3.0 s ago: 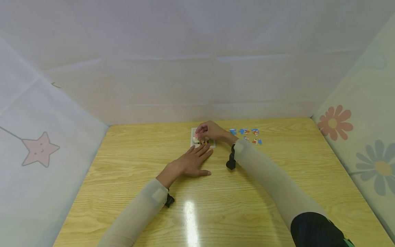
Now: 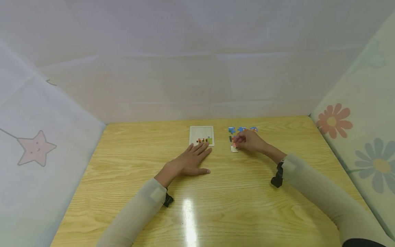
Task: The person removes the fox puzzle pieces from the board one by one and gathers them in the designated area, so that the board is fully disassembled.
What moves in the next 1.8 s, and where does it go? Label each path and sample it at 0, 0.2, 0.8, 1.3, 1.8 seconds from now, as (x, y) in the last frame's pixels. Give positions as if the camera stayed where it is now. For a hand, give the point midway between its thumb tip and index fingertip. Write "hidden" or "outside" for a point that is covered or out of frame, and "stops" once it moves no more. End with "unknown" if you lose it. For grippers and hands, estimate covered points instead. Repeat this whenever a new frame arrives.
right hand: (229, 145) (230, 145) (230, 145) (231, 144) (222, 138)

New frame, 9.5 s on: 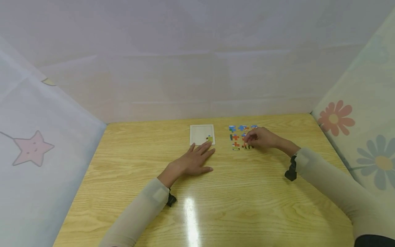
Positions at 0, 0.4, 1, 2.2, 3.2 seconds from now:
right hand: (242, 143) (239, 139) (226, 136) (205, 134) (204, 136)

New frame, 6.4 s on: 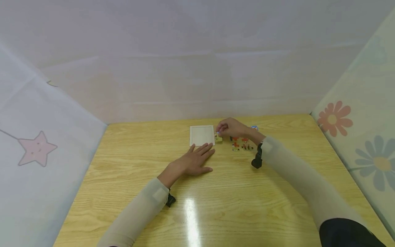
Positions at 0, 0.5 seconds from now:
yellow-green puzzle piece: (218, 138) (227, 140)
right hand: (212, 134) (222, 135)

